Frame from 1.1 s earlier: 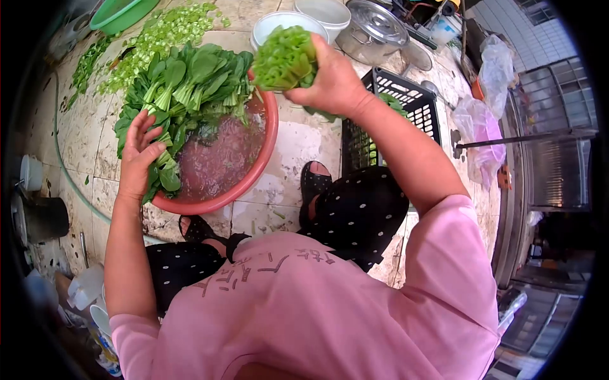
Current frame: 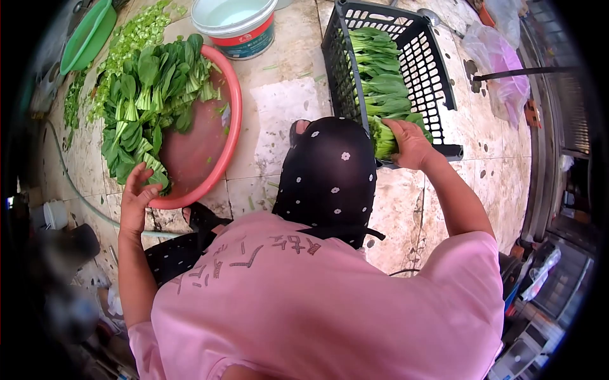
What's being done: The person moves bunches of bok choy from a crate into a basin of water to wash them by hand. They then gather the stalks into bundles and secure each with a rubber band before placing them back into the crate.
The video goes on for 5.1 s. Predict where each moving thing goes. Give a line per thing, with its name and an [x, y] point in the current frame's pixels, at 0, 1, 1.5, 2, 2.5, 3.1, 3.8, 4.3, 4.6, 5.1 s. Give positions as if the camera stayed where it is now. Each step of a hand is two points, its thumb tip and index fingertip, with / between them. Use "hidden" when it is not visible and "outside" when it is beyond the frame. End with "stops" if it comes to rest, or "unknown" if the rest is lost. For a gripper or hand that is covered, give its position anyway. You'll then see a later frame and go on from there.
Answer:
bunch of bok choy: [171, 70] [171, 70] [171, 70] [153, 80] [198, 101] [209, 124] [228, 133] [185, 122] [133, 136] [116, 155]
left hand: [154, 189]/[144, 163] [82, 185]/[85, 174] [172, 226]/[173, 211] [152, 207]/[153, 199] [165, 212]/[166, 204] [163, 207]/[166, 200] [159, 207]/[162, 197] [137, 163]/[127, 155] [106, 148]/[116, 145] [92, 162]/[99, 161]
right hand: [395, 155]/[386, 120] [399, 153]/[393, 141] [196, 76]/[182, 61] [134, 90]/[131, 72] [195, 140]/[185, 119] [163, 121]/[174, 108] [195, 132]/[197, 118] [159, 136]/[160, 124] [119, 152]/[116, 139] [185, 171]/[192, 154]

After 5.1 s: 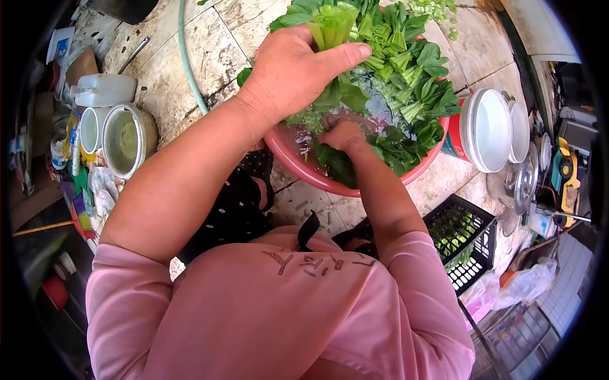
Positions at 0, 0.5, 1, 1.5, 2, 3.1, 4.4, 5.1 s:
bunch of bok choy: [333, 55] [330, 72] [333, 88] [320, 83] [323, 99] [323, 101] [324, 102] [326, 96]
left hand: [359, 55]/[343, 51] [352, 73]/[337, 69] [364, 97]/[357, 74] [341, 84]/[340, 64] [345, 107]/[345, 89] [353, 103]/[353, 82] [362, 107]/[355, 69] [362, 107]/[354, 67]
right hand: [319, 140]/[334, 133] [351, 128]/[362, 128] [335, 127]/[349, 100] [324, 154]/[328, 148] [352, 125]/[353, 116] [366, 128]/[372, 119] [330, 132]/[344, 87] [342, 149]/[348, 139]

